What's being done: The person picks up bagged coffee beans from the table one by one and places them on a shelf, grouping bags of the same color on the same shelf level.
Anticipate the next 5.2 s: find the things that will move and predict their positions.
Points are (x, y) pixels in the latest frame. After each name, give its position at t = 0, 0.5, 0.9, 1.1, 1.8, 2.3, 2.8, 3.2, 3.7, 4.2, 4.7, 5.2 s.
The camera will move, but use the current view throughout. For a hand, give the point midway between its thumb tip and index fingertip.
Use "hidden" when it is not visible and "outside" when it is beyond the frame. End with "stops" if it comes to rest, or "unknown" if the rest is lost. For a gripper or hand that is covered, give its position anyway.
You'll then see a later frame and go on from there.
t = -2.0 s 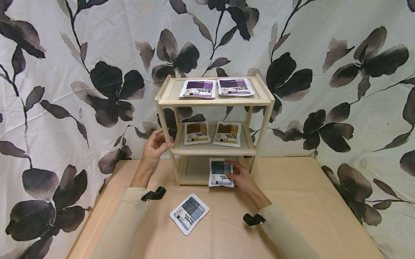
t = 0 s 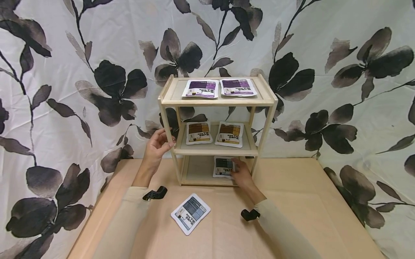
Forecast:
blue and white coffee bag: (191, 214) (191, 214) (191, 214) (191, 214) (191, 214) (191, 214) (190, 214) (192, 209) (194, 211) (198, 214) (201, 214) (204, 213)
right hand: (237, 166) (232, 169) (228, 175) (224, 178) (214, 189) (205, 199) (199, 205) (199, 201) (202, 203) (202, 203) (204, 206) (207, 204)

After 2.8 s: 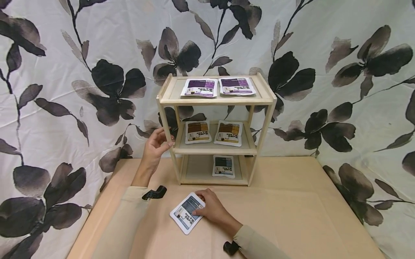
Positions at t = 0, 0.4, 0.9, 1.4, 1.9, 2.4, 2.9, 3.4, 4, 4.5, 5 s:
blue and white coffee bag: (189, 213) (191, 209) (193, 210) (197, 213) (201, 213) (204, 212) (204, 201) (205, 184) (204, 175) (203, 170) (202, 168)
right hand: (199, 204) (199, 200) (201, 203) (202, 202) (203, 205) (207, 204) (210, 195) (213, 180) (213, 170) (212, 166) (211, 163)

